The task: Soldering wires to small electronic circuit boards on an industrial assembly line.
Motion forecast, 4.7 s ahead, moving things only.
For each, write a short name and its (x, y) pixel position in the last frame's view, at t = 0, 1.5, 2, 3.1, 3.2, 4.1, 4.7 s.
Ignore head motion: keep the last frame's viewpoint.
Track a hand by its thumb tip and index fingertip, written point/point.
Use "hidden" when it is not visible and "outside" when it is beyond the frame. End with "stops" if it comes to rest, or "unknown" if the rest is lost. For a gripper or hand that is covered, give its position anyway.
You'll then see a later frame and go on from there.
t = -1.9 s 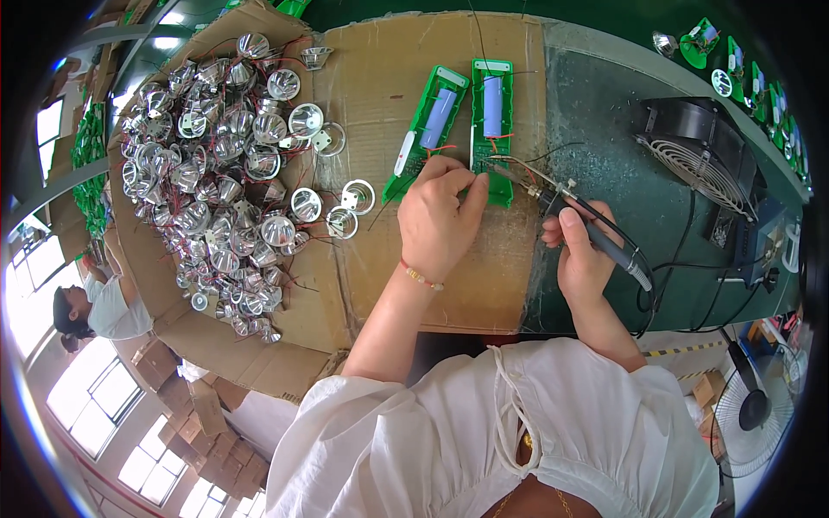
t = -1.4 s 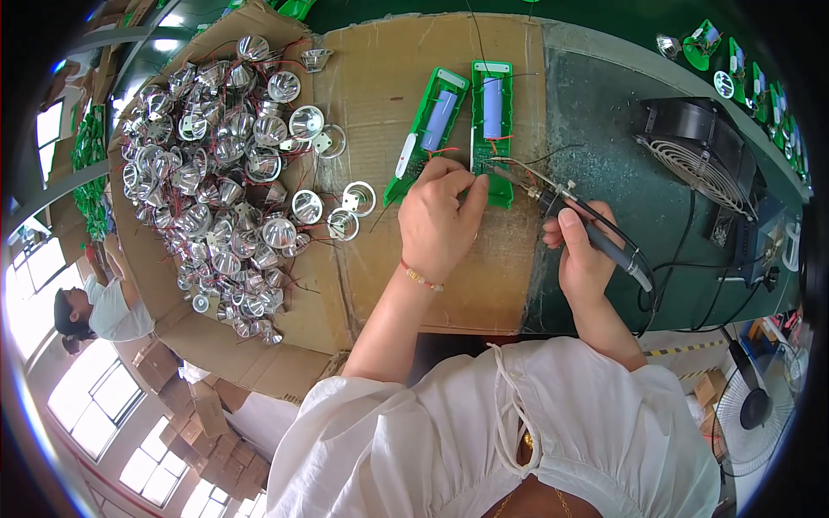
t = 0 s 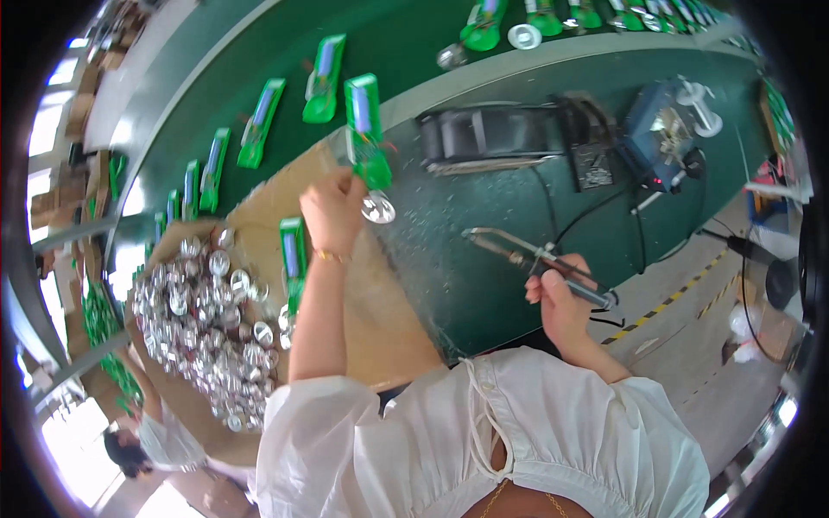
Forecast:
soldering iron with solder feed tube: (549, 271) (579, 472) (557, 461) (516, 410) (510, 411) (358, 484) (381, 483)
green flashlight housing with battery and reflector: (367, 132) (415, 95) stops
thin silver solder wire: hidden outside (383, 516) (322, 483) (319, 481) outside outside
left hand: (356, 179)/(356, 177) outside outside/(375, 510) (313, 490)/(313, 483) (307, 490)/(309, 483) outside outside
right hand: (549, 270)/(550, 265) (609, 477)/(606, 460) (586, 466)/(583, 449) (513, 416)/(515, 391) (503, 418)/(499, 396) (353, 499)/(340, 476) (384, 490)/(367, 473)

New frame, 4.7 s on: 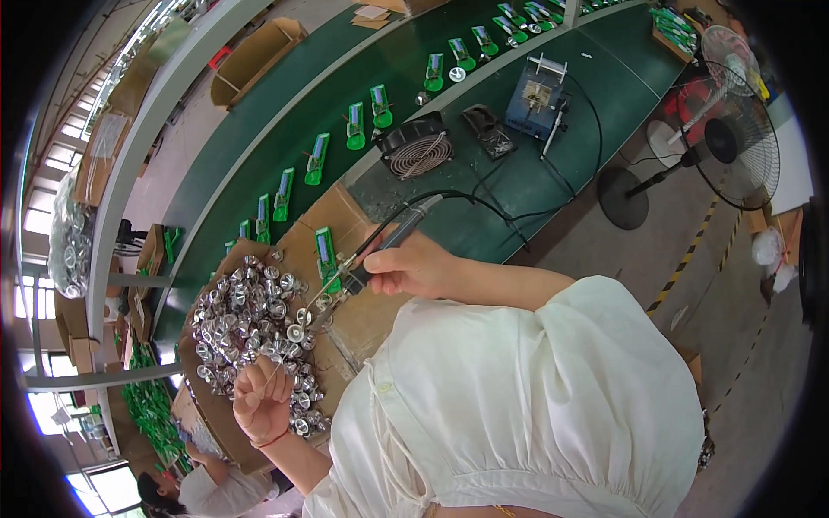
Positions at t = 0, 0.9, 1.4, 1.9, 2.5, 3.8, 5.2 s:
soldering iron with solder feed tube: (369, 265) (402, 259) (402, 250) (403, 243) (408, 241) (394, 252) (391, 252)
thin silver solder wire: (272, 376) (292, 365) (274, 338) (279, 333) (313, 310) (277, 320) (321, 311)
left hand: (253, 393)/(258, 395) (265, 387)/(276, 389) (234, 359)/(246, 356) (232, 315)/(240, 321) (309, 314)/(309, 308) (248, 322)/(257, 319) (309, 308)/(317, 306)
right hand: (369, 260)/(361, 261) (407, 243)/(403, 237) (409, 235)/(404, 234) (403, 233)/(402, 234) (406, 232)/(411, 233) (396, 249)/(397, 252) (390, 248)/(390, 251)

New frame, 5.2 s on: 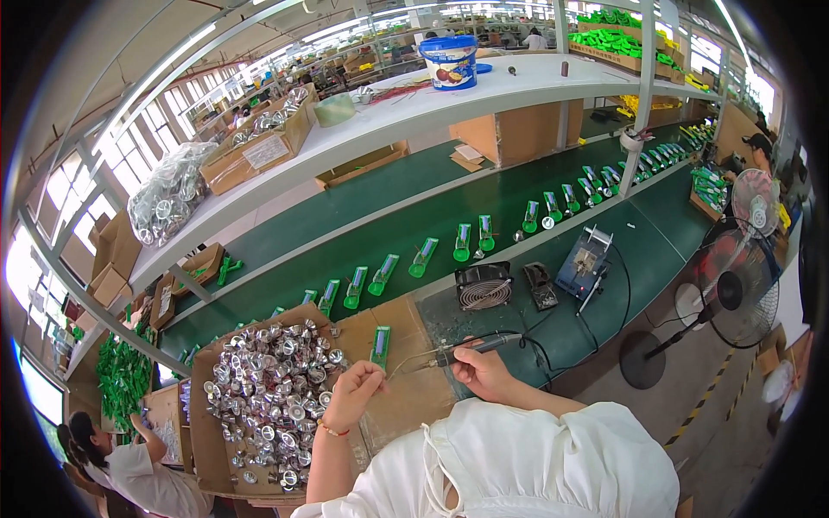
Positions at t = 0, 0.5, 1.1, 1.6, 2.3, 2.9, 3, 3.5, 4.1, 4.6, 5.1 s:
thin silver solder wire: (386, 378) (366, 368) (356, 367) (351, 369) (345, 361) (357, 369) (351, 374) (336, 370) (369, 372) (359, 361) (362, 367)
left hand: (379, 372)/(384, 374) (360, 365)/(365, 376) (336, 366)/(345, 372) (323, 369)/(334, 377) (310, 354)/(323, 357) (330, 345)/(339, 352) (320, 352)/(330, 358) (300, 345)/(310, 349) (372, 372)/(370, 364) (358, 359)/(360, 360) (339, 355)/(349, 358)

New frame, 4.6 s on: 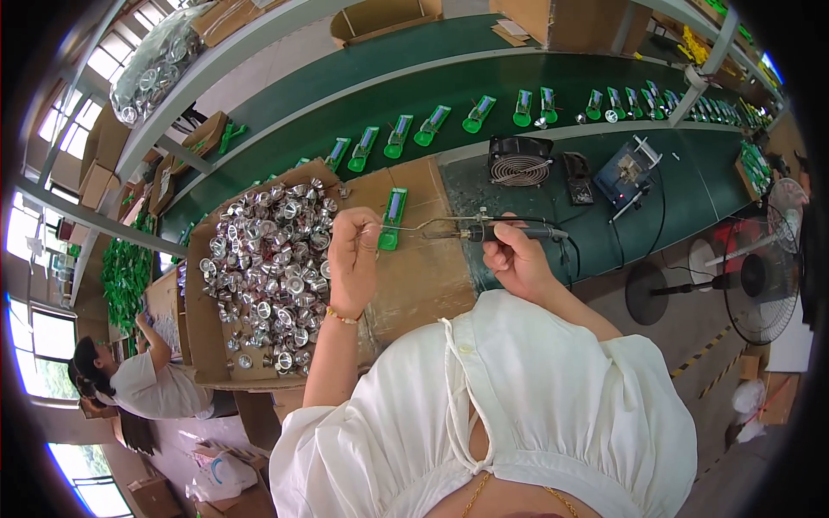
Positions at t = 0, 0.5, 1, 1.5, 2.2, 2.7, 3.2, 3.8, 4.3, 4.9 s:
soldering iron with solder feed tube: (494, 232) (487, 231) (484, 229) (486, 228) (502, 232) (490, 246) (443, 250) (441, 243) (460, 240) (457, 236)
thin silver solder wire: (378, 227) (381, 235) (369, 235) (353, 235) (342, 240) (314, 270) (253, 309) (242, 310) (239, 314) (229, 313)
left hand: (377, 224)/(378, 225) (353, 218)/(366, 222) (340, 216)/(347, 221) (320, 222)/(329, 226) (290, 237)/(304, 239) (247, 269)/(263, 275) (185, 327)/(205, 338) (174, 332)/(194, 346) (182, 333)/(195, 328) (181, 332)/(189, 321)
right hand: (500, 225)/(498, 227) (499, 223)/(492, 224) (494, 221)/(489, 222) (497, 221)/(494, 220) (505, 226)/(512, 225) (494, 241)/(488, 238) (446, 242)/(447, 244) (439, 236)/(441, 241) (470, 229)/(462, 227) (468, 224)/(465, 225)

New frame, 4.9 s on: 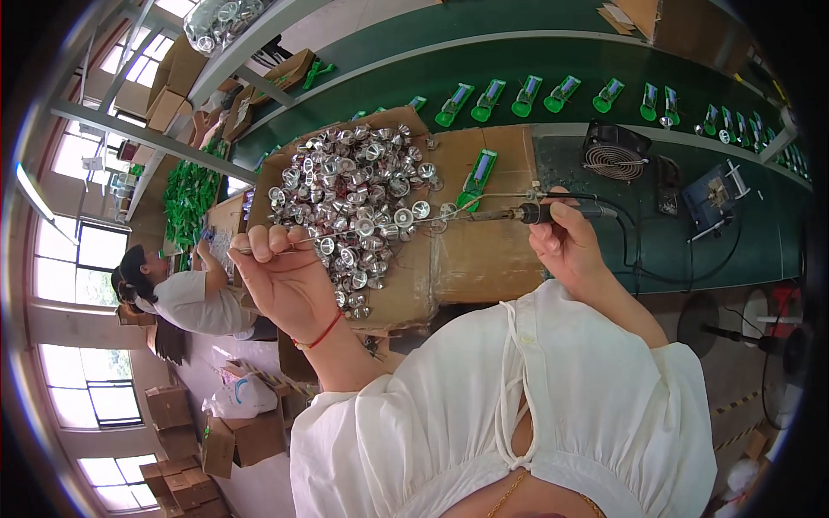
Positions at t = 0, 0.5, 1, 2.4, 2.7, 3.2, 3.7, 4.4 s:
thin silver solder wire: (288, 245) (290, 242) (380, 207) (369, 208) (373, 213) (353, 209) (345, 232) (411, 215)
left hand: (231, 257)/(243, 247) (232, 242)/(245, 236) (383, 205)/(373, 204) (329, 174)/(345, 181) (337, 174)/(358, 171) (321, 194)/(345, 188) (290, 219)/(315, 211) (414, 217)/(404, 206)
right hand: (557, 204)/(555, 203) (557, 203)/(552, 201) (563, 196)/(559, 194) (550, 203)/(549, 203) (548, 203)/(547, 203) (540, 206)/(541, 207) (541, 205)/(541, 205) (553, 201)/(551, 197)

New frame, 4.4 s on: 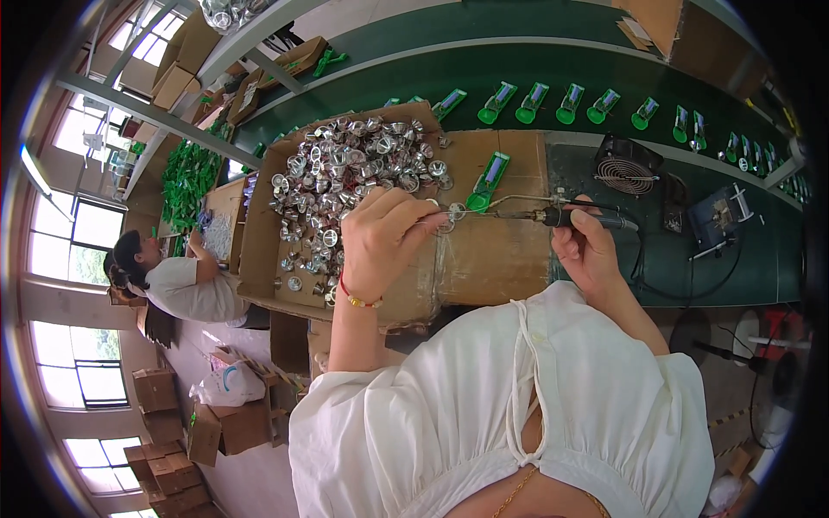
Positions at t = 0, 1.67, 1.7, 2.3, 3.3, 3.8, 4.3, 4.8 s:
soldering iron with solder feed tube: (565, 218) (559, 224) (557, 222) (554, 217) (548, 212) (544, 213) (539, 212) (533, 213)
thin silver solder wire: (434, 215) (415, 209) (412, 208) (394, 203) (370, 204) (353, 204) (341, 208) (329, 214)
left hand: (437, 217)/(428, 205) (388, 189)/(390, 197) (384, 190)/(391, 197) (363, 188)/(374, 191) (337, 189)/(341, 187) (322, 192)/(330, 190) (309, 191)/(317, 201) (291, 195)/(299, 207)
right hand: (577, 212)/(575, 208) (571, 217)/(570, 218) (570, 217)/(570, 218) (566, 209)/(568, 210) (559, 206)/(557, 206) (554, 206)/(551, 206) (549, 206)/(546, 206) (543, 206)/(539, 205)

